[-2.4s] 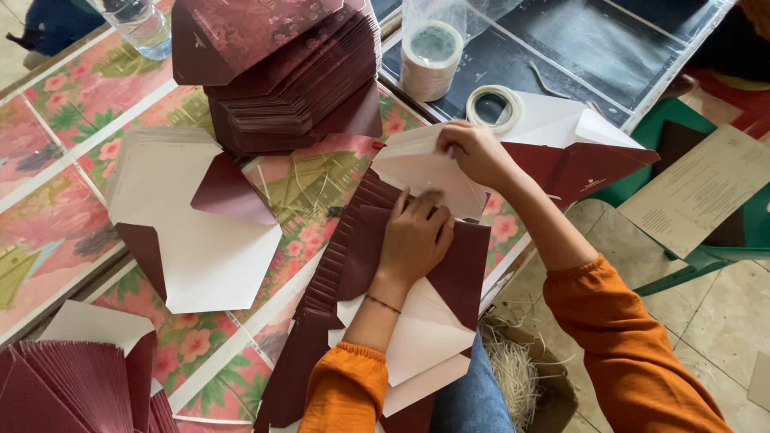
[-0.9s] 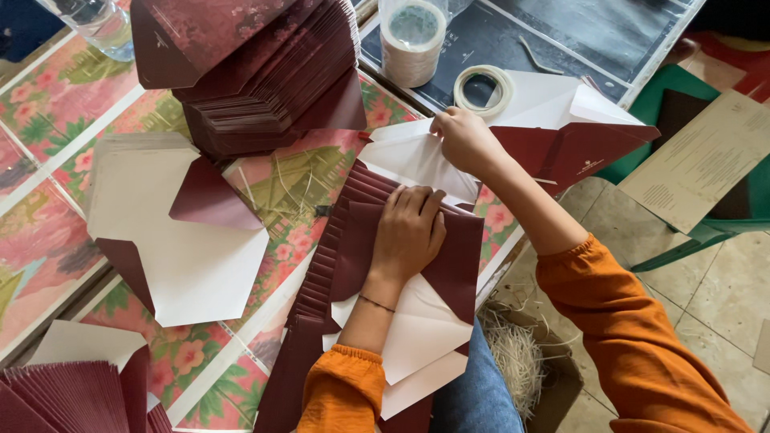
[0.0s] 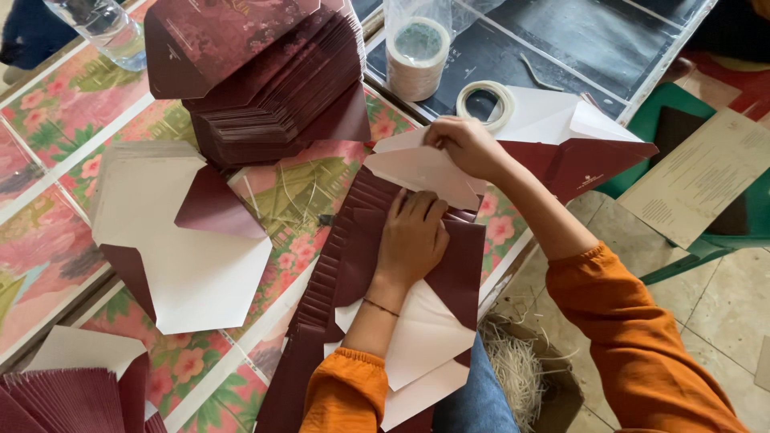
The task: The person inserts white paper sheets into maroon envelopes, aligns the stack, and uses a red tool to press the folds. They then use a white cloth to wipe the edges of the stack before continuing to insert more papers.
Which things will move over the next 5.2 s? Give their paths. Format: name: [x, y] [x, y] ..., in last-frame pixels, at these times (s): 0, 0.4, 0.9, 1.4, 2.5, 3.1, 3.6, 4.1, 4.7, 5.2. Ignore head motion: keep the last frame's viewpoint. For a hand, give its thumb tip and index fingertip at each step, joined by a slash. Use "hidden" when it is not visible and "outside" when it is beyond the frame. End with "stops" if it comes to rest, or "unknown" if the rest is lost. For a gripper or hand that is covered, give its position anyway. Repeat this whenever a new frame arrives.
batch of maroon envelopes: [395, 289] [395, 285] [395, 290] [380, 341] outside [151, 334] [286, 361] [305, 420] [295, 394] [313, 368]
left hand: [441, 229]/[446, 212] [437, 226]/[444, 215] [438, 230]/[443, 214] [448, 299]/[454, 281] outside outside outside/[224, 418] [189, 426]/[229, 425] outside/[263, 405] outside/[202, 404]
right hand: [437, 145]/[423, 153] [435, 158]/[419, 152] [408, 192]/[385, 189] [400, 239]/[414, 221] [449, 418]/[438, 345] [376, 396]/[372, 350] [383, 391]/[372, 280] outside/[369, 311] [363, 410]/[362, 316] [392, 367]/[403, 308]

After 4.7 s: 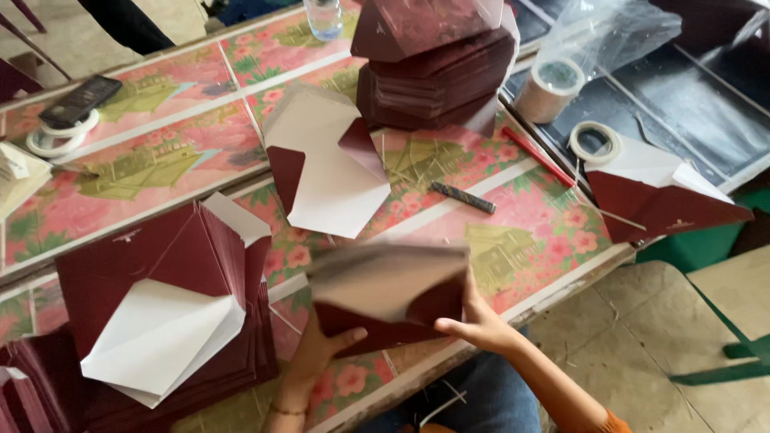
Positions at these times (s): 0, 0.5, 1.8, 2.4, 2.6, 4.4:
batch of maroon envelopes: [387, 298] [398, 291] [412, 311] [399, 278] [392, 279] [410, 252]
left hand: [369, 339]/[354, 302] [360, 327]/[310, 283] [386, 353]/[364, 318] [395, 327]/[349, 333] [395, 329]/[349, 332] [334, 330]/[350, 280]
right hand: [444, 323]/[456, 259] [454, 322]/[479, 276] [449, 323]/[461, 294] [445, 304]/[474, 240] [412, 306]/[434, 249] [444, 323]/[455, 293]

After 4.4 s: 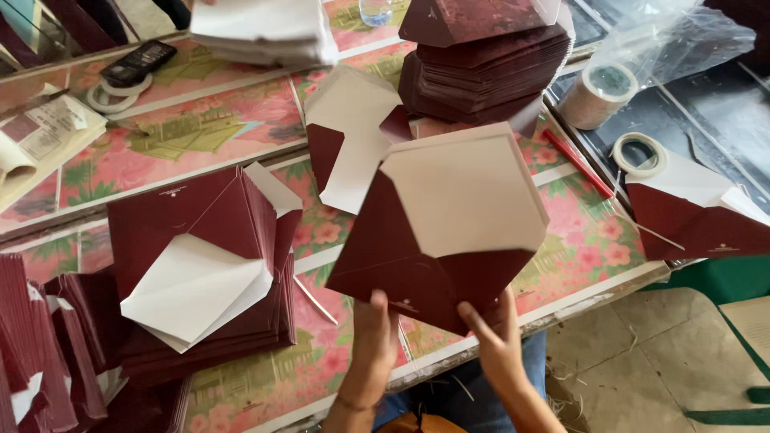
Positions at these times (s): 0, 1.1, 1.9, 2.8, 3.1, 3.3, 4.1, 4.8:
batch of maroon envelopes: [443, 238] [168, 249] [190, 263] [166, 281] stops
batch of maroon and white envelope blanks: [355, 135] [355, 135] [355, 135] [355, 135] [355, 135] [359, 146] [367, 170] [370, 182]
red pen: [579, 164] [579, 164] [579, 164] [579, 164] [573, 150] [565, 161] [372, 115] [394, 146]
right hand: [466, 314]/[480, 287] [299, 301]/[294, 247] [259, 286]/[275, 270] [424, 220]/[420, 206] [564, 176]/[601, 158] [577, 181]/[585, 177] [377, 137]/[372, 125] [415, 177]/[402, 164]

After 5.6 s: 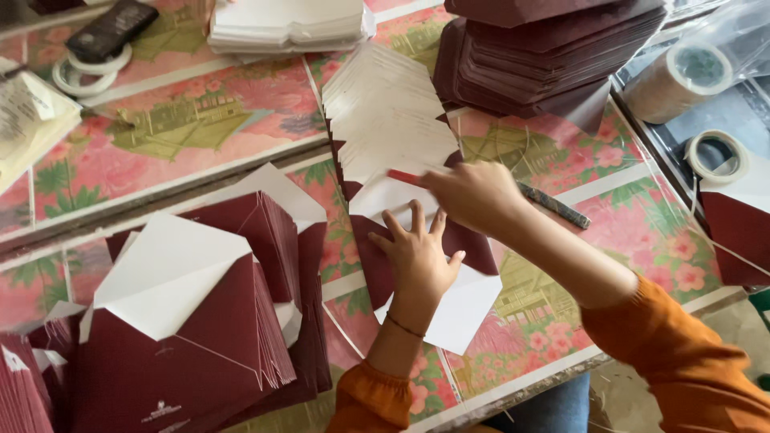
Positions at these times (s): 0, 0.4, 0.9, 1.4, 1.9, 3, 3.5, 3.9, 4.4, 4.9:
batch of maroon and white envelope blanks: [409, 202] [411, 201] [418, 241] [439, 291] [438, 282] stops
red pen: [427, 184] [582, 205] stops
bunch of white tape backing strips: hidden hidden hidden hidden hidden [434, 174] [425, 157] [412, 302] [352, 179] [415, 136]
left hand: [461, 259]/[438, 217] [464, 257]/[444, 205] [477, 302]/[455, 246] [503, 360]/[482, 292] [497, 351]/[479, 279] [499, 341]/[470, 280] [503, 332]/[469, 276] [503, 352]/[473, 321] [500, 347]/[475, 303] [499, 346]/[474, 304]
right hand: [452, 190]/[445, 184] [470, 147]/[477, 111] [379, 113]/[387, 84] [400, 172]/[408, 141] [532, 205]/[537, 171] [438, 170]/[440, 156] [450, 165]/[437, 166] [435, 300]/[406, 281] [366, 178]/[349, 159] [441, 134]/[435, 126]

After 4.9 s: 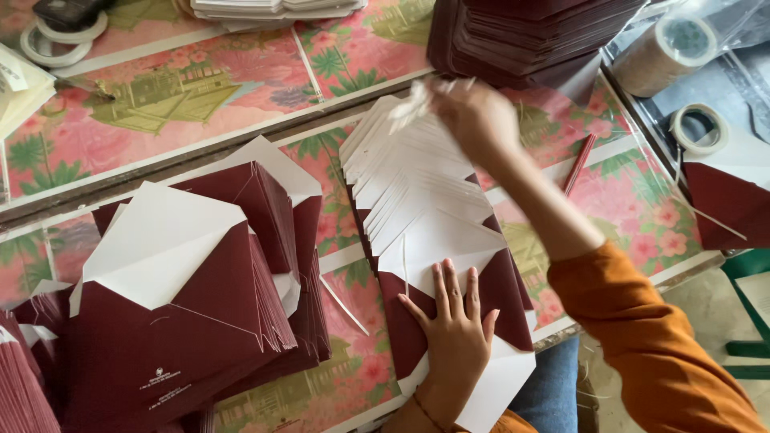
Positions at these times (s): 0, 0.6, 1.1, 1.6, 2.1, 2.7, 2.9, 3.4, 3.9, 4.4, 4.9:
batch of maroon and white envelope blanks: [436, 255] [436, 255] [436, 255] [436, 255] [436, 255] [436, 255] [436, 255] [434, 260] [465, 308] stops
bunch of white tape backing strips: [415, 105] [452, 80] [354, 199] [434, 299] [675, 301] [596, 385] [602, 398] hidden hidden hidden hidden
left hand: [498, 313]/[473, 273] [499, 313]/[476, 273] [496, 314]/[475, 274] [486, 323]/[471, 299] [492, 326]/[476, 298] [499, 303]/[457, 266] [498, 302]/[457, 255] [498, 307]/[454, 260] [464, 392]/[476, 351] [466, 406]/[434, 326] [471, 391]/[425, 323]
right hand: [440, 104]/[434, 96] [437, 107]/[435, 76] [359, 202]/[343, 186] [444, 292]/[420, 278] [668, 320]/[671, 290] [614, 394]/[637, 374] [638, 323]/[669, 337] [430, 152]/[448, 104] [589, 264]/[607, 258] [559, 309]/[532, 288] [502, 311]/[469, 285]

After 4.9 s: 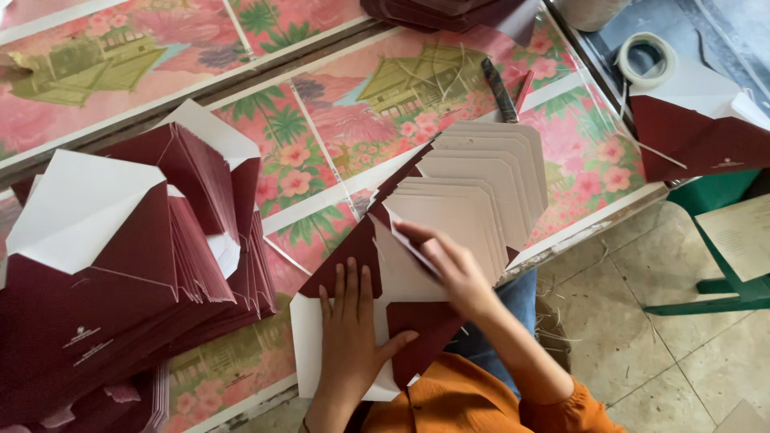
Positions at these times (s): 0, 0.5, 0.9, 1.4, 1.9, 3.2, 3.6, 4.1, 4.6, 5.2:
left hand: [417, 336]/[367, 275] [421, 334]/[355, 271] [422, 333]/[356, 270] [419, 334]/[358, 270] [394, 331]/[364, 263] [441, 330]/[421, 286] [461, 297]/[441, 267] [461, 289]/[444, 261] [438, 320]/[430, 282] [451, 329]/[438, 285]
right hand: [429, 253]/[402, 233] [386, 277]/[397, 281] [493, 331]/[460, 324] [487, 239]/[454, 238] [384, 301]/[373, 267] [408, 269]/[387, 255] [493, 206]/[478, 210] [446, 237]/[423, 216] [409, 265]/[386, 240] [411, 262]/[392, 237]

